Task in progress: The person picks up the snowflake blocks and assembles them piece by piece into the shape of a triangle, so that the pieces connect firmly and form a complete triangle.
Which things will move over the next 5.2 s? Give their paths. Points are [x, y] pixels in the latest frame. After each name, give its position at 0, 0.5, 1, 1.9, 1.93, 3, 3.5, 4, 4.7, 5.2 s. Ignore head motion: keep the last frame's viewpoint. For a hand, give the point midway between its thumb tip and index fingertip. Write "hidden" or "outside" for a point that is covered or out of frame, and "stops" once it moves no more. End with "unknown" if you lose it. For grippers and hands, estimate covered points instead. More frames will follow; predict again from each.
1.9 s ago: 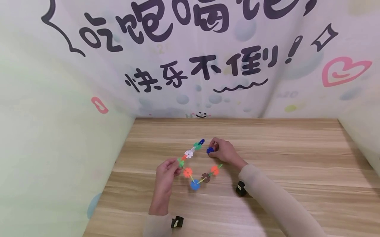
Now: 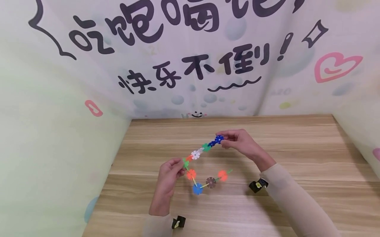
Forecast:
multicolored snowflake block chain: [191, 174] [192, 175] [193, 176] [208, 161] [208, 159] [219, 169] [219, 170] [220, 171] [220, 170] [221, 173]
dark blue snowflake block: [219, 139] [220, 139] [219, 141] [204, 120] [202, 119] [228, 133] [227, 134] [224, 138] [222, 141] [220, 144]
left hand: [183, 161] [184, 161] [185, 162] [194, 157] [194, 157] [207, 164] [206, 165] [208, 167] [213, 143] [218, 141]
right hand: [218, 139] [219, 139] [219, 142] [234, 133] [234, 134] [229, 142] [228, 143] [225, 148] [224, 150] [222, 150]

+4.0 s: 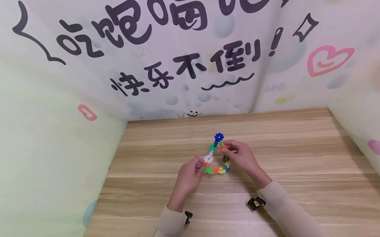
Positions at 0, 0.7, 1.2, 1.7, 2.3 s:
left hand: [204, 166] [208, 142] [212, 140] [214, 141] [209, 142]

